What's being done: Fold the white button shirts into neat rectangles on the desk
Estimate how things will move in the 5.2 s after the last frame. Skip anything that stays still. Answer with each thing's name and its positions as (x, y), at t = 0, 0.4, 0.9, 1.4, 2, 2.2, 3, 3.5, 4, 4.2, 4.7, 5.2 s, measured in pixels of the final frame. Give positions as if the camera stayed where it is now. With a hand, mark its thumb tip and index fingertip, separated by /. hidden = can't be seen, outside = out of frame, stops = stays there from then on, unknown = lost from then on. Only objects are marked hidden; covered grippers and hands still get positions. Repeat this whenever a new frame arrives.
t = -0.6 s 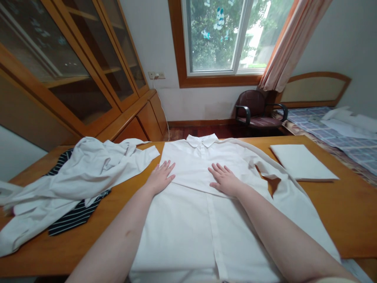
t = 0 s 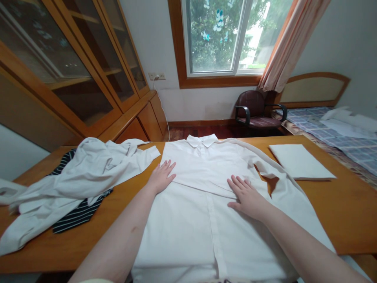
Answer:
right hand: (229, 200)/(228, 180) (250, 200)/(245, 199) (238, 198)/(241, 199) (235, 200)/(234, 182) (243, 204)/(242, 208) (237, 205)/(238, 207) (256, 189)/(257, 193) (266, 194)/(268, 192) (267, 193)/(266, 194) (264, 192)/(262, 193) (227, 201)/(226, 182) (258, 192)/(255, 185)

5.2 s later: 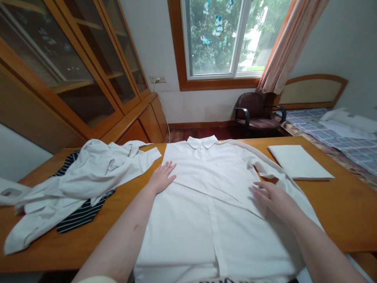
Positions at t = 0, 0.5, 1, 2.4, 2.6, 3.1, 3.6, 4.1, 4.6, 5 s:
right hand: (257, 191)/(255, 185) (301, 200)/(304, 206) unknown

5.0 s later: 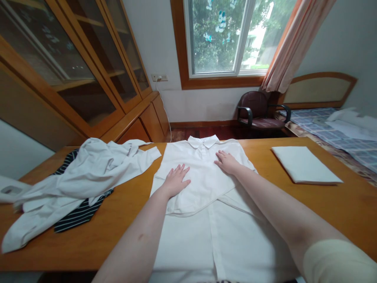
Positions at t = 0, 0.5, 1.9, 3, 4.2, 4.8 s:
right hand: (215, 162)/(216, 154) (212, 146)/(219, 140) (239, 160)/(242, 155) (239, 146)/(244, 139) (250, 158)/(250, 165) (247, 161)/(250, 167)

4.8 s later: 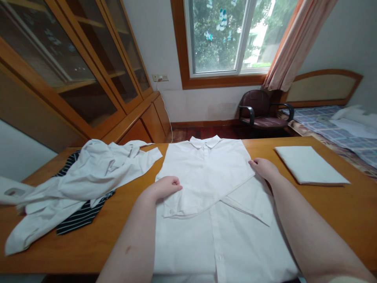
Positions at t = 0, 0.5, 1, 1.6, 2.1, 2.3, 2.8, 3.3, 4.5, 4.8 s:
left hand: (180, 189)/(176, 190) (170, 194)/(168, 191) (177, 225)/(184, 210) (174, 233)/(182, 222) (182, 221)/(185, 203) stops
right hand: (249, 161)/(252, 167) (249, 162)/(253, 168) (253, 160)/(255, 167) (251, 162)/(254, 167) (213, 190)/(205, 175) (190, 215)/(187, 190) (234, 169)/(238, 157) (213, 179)/(213, 163) (204, 187)/(203, 171) (207, 192)/(206, 174)

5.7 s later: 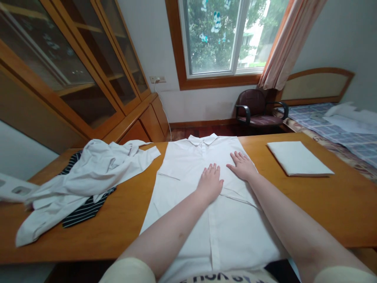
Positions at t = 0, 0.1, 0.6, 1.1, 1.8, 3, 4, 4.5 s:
left hand: (222, 180)/(218, 167) (221, 182)/(217, 169) (183, 204)/(185, 188) (180, 198)/(177, 190) (166, 158)/(163, 154) (167, 157)/(162, 152) (161, 185)/(159, 171) (168, 171)/(164, 161)

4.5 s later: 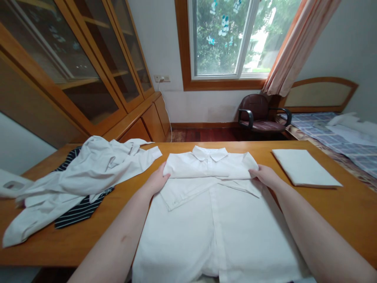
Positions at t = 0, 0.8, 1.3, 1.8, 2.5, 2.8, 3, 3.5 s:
white button shirt: (214, 204) (212, 196) (212, 196) (211, 198) (212, 199) stops
left hand: (168, 173)/(165, 162) (168, 161)/(165, 152) (171, 162)/(170, 156) (170, 170)/(172, 161) (169, 167)/(172, 162) (167, 166)/(173, 166) (172, 167)/(174, 162) (172, 176)/(175, 177)
right hand: (249, 172)/(251, 173) (248, 160)/(248, 158) (244, 159)/(244, 156) (251, 162)/(249, 159) (253, 164)/(252, 163) (252, 162)/(248, 166) (248, 167)/(247, 166) (252, 169)/(250, 169)

